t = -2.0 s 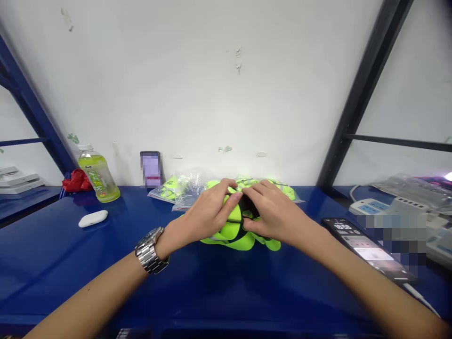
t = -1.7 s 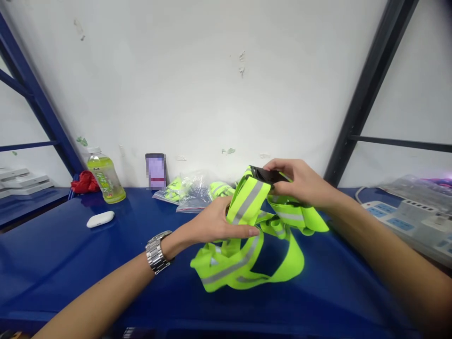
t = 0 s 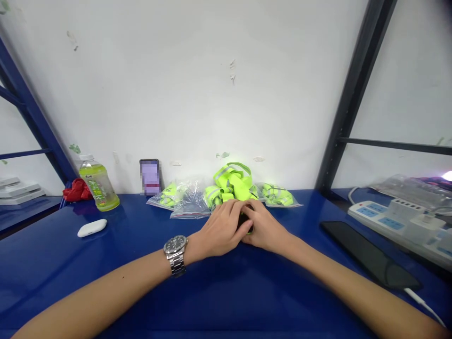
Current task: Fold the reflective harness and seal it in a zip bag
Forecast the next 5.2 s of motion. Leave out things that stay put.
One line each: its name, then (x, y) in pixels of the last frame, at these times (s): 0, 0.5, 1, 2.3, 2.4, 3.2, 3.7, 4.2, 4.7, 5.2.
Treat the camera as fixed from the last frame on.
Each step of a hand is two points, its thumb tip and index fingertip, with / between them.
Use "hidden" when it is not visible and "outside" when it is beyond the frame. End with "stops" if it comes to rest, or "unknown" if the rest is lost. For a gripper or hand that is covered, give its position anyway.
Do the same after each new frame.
neon yellow reflective harness: (234, 186) (232, 196) (233, 196) (233, 197) (233, 197) (235, 195) (235, 196) (237, 195) stops
left hand: (250, 222)/(250, 207) (233, 234)/(234, 224) (230, 231)/(233, 225) (228, 237)/(230, 216) (227, 236)/(229, 216) (228, 234)/(231, 215) (229, 231)/(227, 209) (226, 229)/(222, 206) (228, 233)/(226, 210) (236, 233)/(231, 197)
right hand: (243, 232)/(235, 216) (247, 239)/(238, 221) (245, 237)/(233, 223) (252, 231)/(239, 219) (253, 230)/(240, 219) (254, 226)/(238, 212) (251, 223)/(239, 204) (253, 220)/(246, 201) (251, 224)/(243, 204) (245, 229)/(237, 207)

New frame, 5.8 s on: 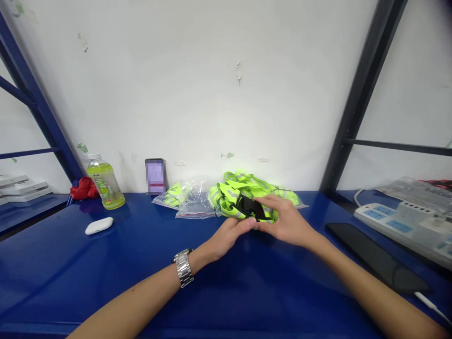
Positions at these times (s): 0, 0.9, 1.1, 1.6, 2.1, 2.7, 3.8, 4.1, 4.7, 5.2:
neon yellow reflective harness: (247, 197) (243, 195) (245, 191) (247, 192) (253, 198) (235, 208) (236, 210) (234, 211) stops
left hand: (251, 217)/(258, 219) (230, 182)/(228, 184) (236, 193)/(234, 192) (229, 193)/(227, 192) (221, 230)/(233, 217) (229, 234)/(237, 229) (241, 241)/(245, 239) (240, 243)/(243, 244) (245, 230)/(235, 244) (247, 236)/(242, 239)
right hand: (252, 222)/(251, 203) (238, 205)/(224, 202) (258, 182)/(245, 183) (249, 207)/(249, 203) (256, 220)/(248, 219) (247, 233)/(244, 231) (246, 233)/(250, 233) (243, 237)/(246, 239) (243, 239)/(247, 241) (252, 254)/(251, 248)

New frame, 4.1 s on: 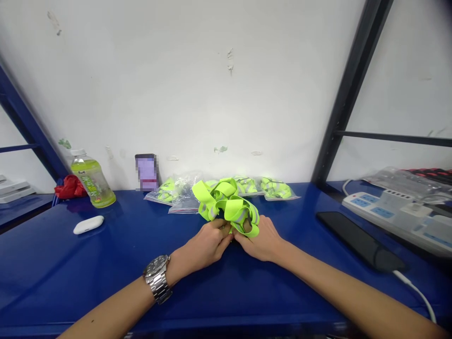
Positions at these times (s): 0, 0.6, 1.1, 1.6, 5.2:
left hand: (234, 236)/(237, 236) (238, 222)/(229, 237) (240, 229)/(235, 232) (233, 243)/(232, 247) (238, 268)/(240, 245)
right hand: (236, 230)/(239, 232) (237, 232)/(240, 234) (245, 246)/(244, 240) (259, 237)/(258, 251) (243, 231)/(244, 235)

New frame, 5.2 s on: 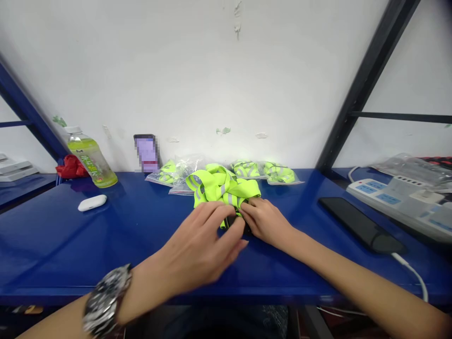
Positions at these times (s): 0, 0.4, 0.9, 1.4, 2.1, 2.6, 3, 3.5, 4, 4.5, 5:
neon yellow reflective harness: (223, 192) (221, 190) (218, 194) (221, 197) (220, 195) (222, 192) (227, 206) (229, 204) (226, 200) (228, 205) (240, 220)
left hand: (238, 245)/(240, 224) (235, 230)/(232, 219) (227, 215)/(219, 224) (229, 228)/(228, 210) (229, 208)/(225, 209) (223, 223)/(230, 207) (223, 212)/(224, 218) (241, 241)/(238, 207) (234, 216)/(227, 214) (231, 218)/(232, 214) (234, 210)/(229, 218)
right hand: (244, 212)/(244, 217) (243, 214)/(246, 222) (237, 215)/(241, 223) (237, 211)/(238, 212) (236, 224)/(229, 212) (236, 219)/(233, 213) (237, 204)/(245, 217) (239, 203)/(238, 207) (238, 214)/(235, 201) (242, 218)/(243, 216) (237, 212)/(258, 218)

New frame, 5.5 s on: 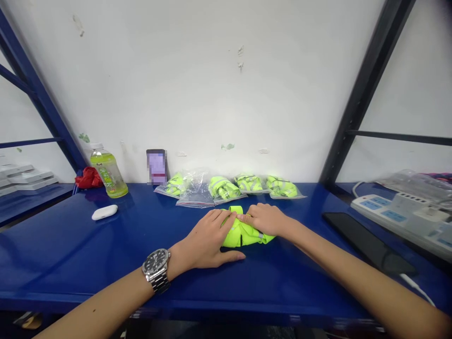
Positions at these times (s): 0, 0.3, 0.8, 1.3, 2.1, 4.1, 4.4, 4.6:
neon yellow reflective harness: (242, 230) (237, 224) (237, 229) (239, 223) (238, 222) (250, 207) stops
left hand: (244, 255)/(240, 220) (241, 244)/(237, 221) (240, 249)/(239, 218) (243, 246)/(241, 204) (221, 240)/(231, 217) (255, 227)/(245, 191) (255, 224)/(242, 187) (259, 227)/(242, 190)
right hand: (237, 215)/(252, 223) (242, 234)/(240, 221) (242, 229)/(249, 233) (236, 208)/(249, 223) (234, 238)/(240, 212) unknown

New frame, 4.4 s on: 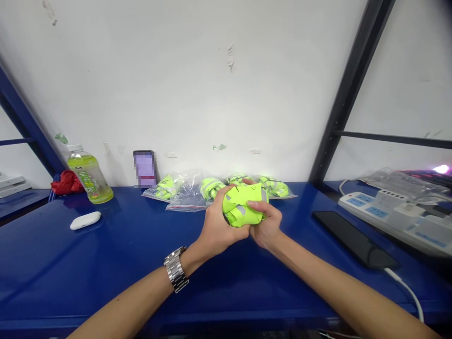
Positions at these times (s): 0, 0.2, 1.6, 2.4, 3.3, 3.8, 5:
neon yellow reflective harness: (244, 205) (244, 208) (246, 233) (247, 244) (242, 242) (241, 222) (235, 214)
left hand: (248, 226)/(234, 189) (253, 230)/(235, 192) (235, 244)/(248, 217) (236, 231)/(250, 223) (238, 241)/(250, 224) unknown
right hand: (249, 203)/(248, 184) (252, 203)/(250, 182) (246, 221)/(237, 225) (247, 228)/(238, 227) (249, 230)/(240, 220) (246, 214)/(236, 202) (241, 210)/(231, 194)

